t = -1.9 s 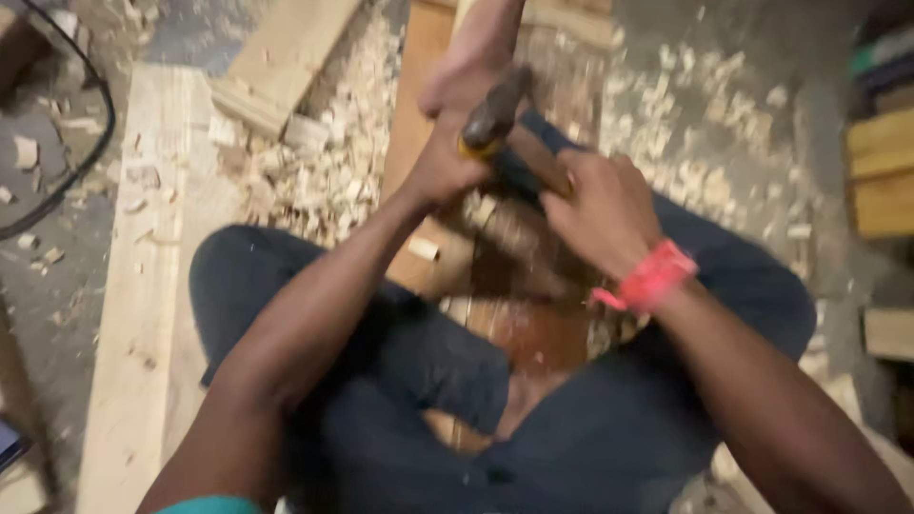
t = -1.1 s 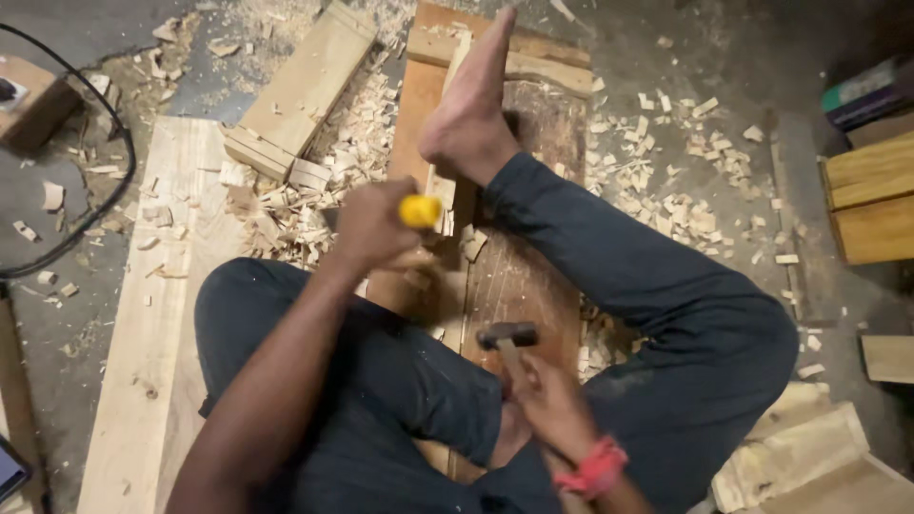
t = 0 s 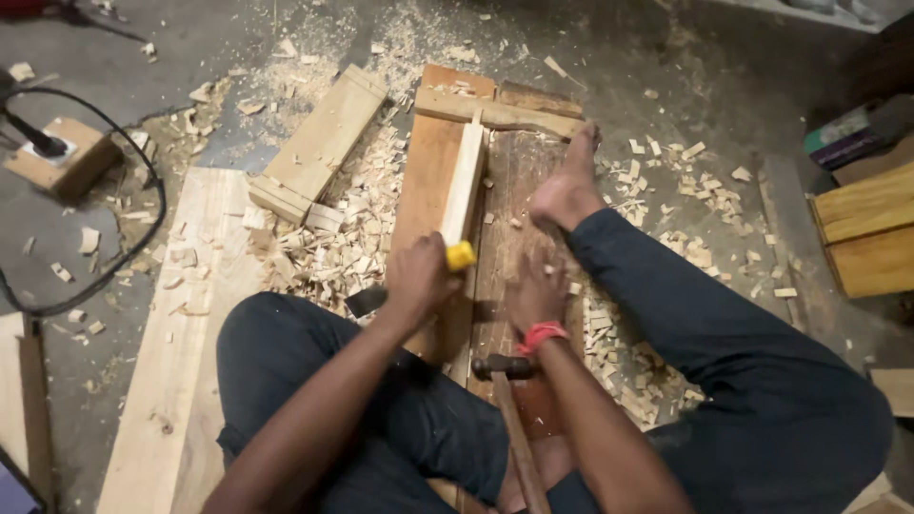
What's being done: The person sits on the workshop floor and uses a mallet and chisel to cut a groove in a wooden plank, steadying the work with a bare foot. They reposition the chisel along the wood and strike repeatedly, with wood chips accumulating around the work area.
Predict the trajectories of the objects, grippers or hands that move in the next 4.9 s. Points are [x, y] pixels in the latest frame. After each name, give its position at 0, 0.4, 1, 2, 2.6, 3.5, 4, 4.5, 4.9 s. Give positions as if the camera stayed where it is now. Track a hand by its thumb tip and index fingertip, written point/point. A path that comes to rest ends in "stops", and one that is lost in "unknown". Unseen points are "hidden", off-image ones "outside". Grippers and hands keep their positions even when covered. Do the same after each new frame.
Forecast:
yellow-handled chisel: [436, 267] [447, 270] [387, 222] [436, 207] [437, 230] [443, 222] [454, 217] [465, 218] [475, 221]
wooden-handled hammer: [516, 428] [516, 428] [516, 428] [511, 441] [511, 439] [511, 438] [542, 372] [514, 206] [664, 240]
narrow pale wooden workpiece: [461, 193] [474, 204] [458, 181] [455, 171] stops
left hand: [458, 275]/[437, 249] [473, 285]/[451, 264] [413, 225]/[402, 207] [485, 219]/[462, 210] [472, 241]/[463, 239] [475, 231]/[467, 230] [486, 234]/[471, 229] [495, 240]/[485, 223] [507, 238]/[492, 230]
right hand: [515, 267]/[522, 256] [465, 249]/[465, 240] [436, 221]/[453, 231] [486, 416]/[508, 410] [487, 411]/[500, 397] [489, 411]/[499, 390] [522, 373]/[523, 337] [511, 234]/[496, 187] [573, 221]/[573, 146]

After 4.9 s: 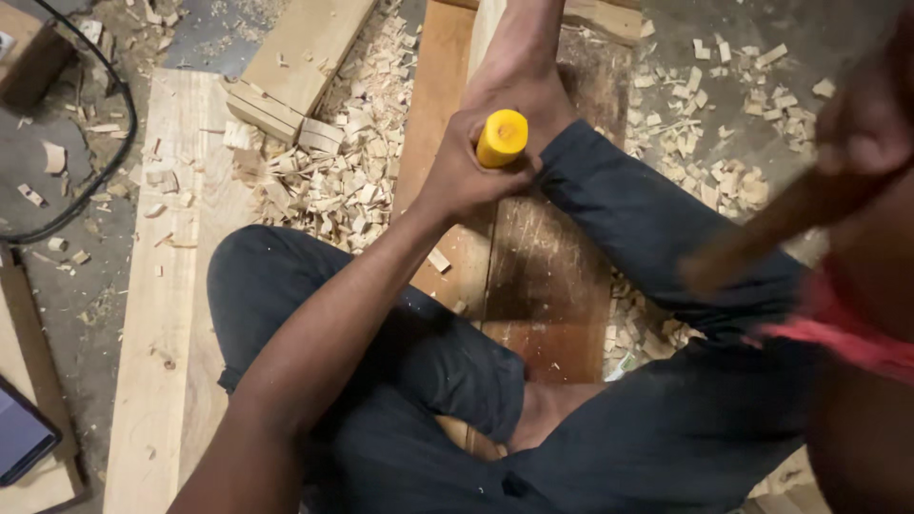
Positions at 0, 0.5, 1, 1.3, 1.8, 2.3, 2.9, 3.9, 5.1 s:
yellow-handled chisel: [500, 143] [496, 134] [502, 142] [488, 145] [504, 148] [500, 158] [499, 161] [495, 112] [488, 145]
wooden-handled hammer: [807, 203] [845, 223] [802, 247] [552, 177] [558, 166] [701, 169] [668, 206] [647, 293] [568, 154]
left hand: [538, 166]/[520, 155] [531, 160]/[511, 152] [537, 175]/[526, 158] [530, 175]/[526, 147] [532, 188]/[523, 169] [527, 187]/[519, 170] [520, 194]/[518, 174] [519, 158]/[515, 143] [527, 166]/[513, 160]
right hand: [638, 154]/[656, 44] [676, 153]/[702, 42] [635, 142]/[648, 55] [540, 179]/[549, 130] [503, 148]/[523, 121] [459, 73]/[491, 67] [485, 129]/[528, 144] [625, 292]/[632, 314] [569, 189]/[596, 182]

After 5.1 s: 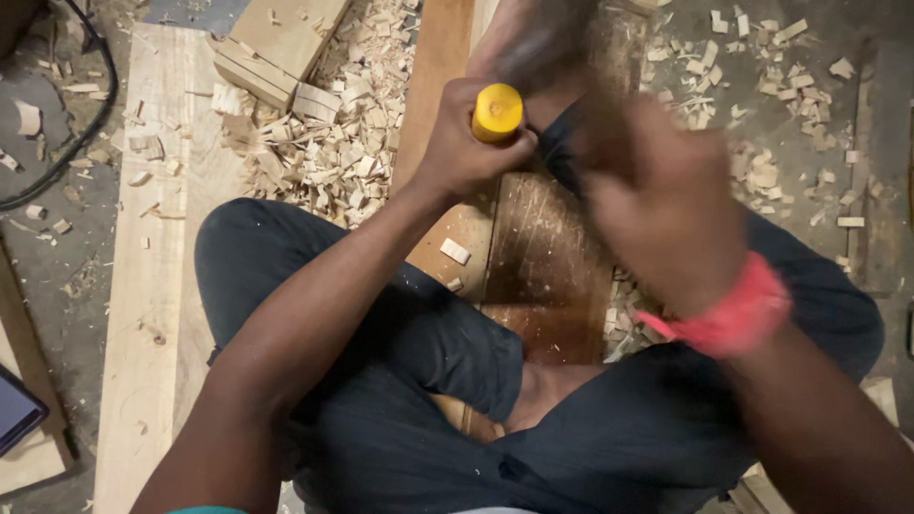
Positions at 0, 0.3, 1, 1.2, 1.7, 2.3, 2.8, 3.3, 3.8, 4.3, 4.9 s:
yellow-handled chisel: [496, 116] [498, 124] [504, 125] [490, 141] [484, 144] [492, 155] [489, 205] [487, 98] [509, 43] [558, 102] [569, 101]
wooden-handled hammer: [600, 121] [646, 134] [740, 160] [556, 154] [560, 169] [559, 179] [553, 222] [594, 328] [543, 367] stops
left hand: [536, 139]/[522, 132] [538, 147]/[521, 142] [533, 155]/[520, 138] [528, 157]/[520, 135] [527, 166]/[516, 147] [516, 185]/[511, 166] [517, 215]/[514, 189] [512, 134]/[512, 126] [571, 88]/[547, 34] [575, 143]/[580, 128] [580, 142]/[586, 125]
right hand: [583, 164]/[611, 157] [658, 148]/[671, 143] [466, 72]/[485, 52] [556, 170]/[569, 154] [563, 188]/[577, 161] [559, 197]/[578, 177] [551, 249]/[556, 231] [567, 321]/[571, 327] [518, 359]/[531, 371] [512, 352]/[524, 366] [510, 350]/[522, 366]

